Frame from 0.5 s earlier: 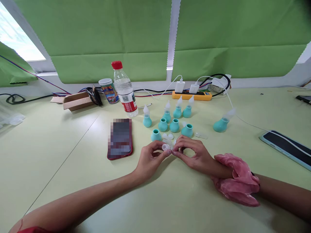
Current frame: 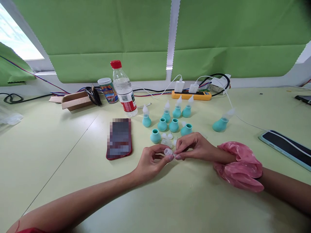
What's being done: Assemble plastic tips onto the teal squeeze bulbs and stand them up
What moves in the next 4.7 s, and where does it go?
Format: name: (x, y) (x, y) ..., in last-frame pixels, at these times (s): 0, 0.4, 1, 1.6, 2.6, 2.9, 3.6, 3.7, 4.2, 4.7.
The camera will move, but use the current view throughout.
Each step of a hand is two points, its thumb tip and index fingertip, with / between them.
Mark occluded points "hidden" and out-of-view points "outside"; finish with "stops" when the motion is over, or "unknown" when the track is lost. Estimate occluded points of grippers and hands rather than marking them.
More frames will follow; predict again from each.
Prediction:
translucent plastic tip: (170, 153) (170, 154) (170, 154) (170, 156) (169, 152) (169, 149) (171, 141) (171, 141) stops
left hand: (175, 156)/(173, 154) (175, 155)/(175, 158) (175, 154)/(174, 157) (175, 154)/(173, 161) (174, 155)/(170, 152) (173, 155)/(166, 150) (170, 154)/(169, 146) (170, 157)/(172, 150) (170, 161)/(177, 152) (174, 172)/(182, 169)
right hand: (178, 159)/(174, 156) (176, 155)/(173, 156) (180, 157)/(176, 160) (178, 158)/(176, 161) (178, 139)/(176, 140) (176, 148)/(172, 142) (178, 142)/(174, 141) (179, 140)/(175, 139) (197, 115)/(196, 108) (217, 119)/(222, 115)

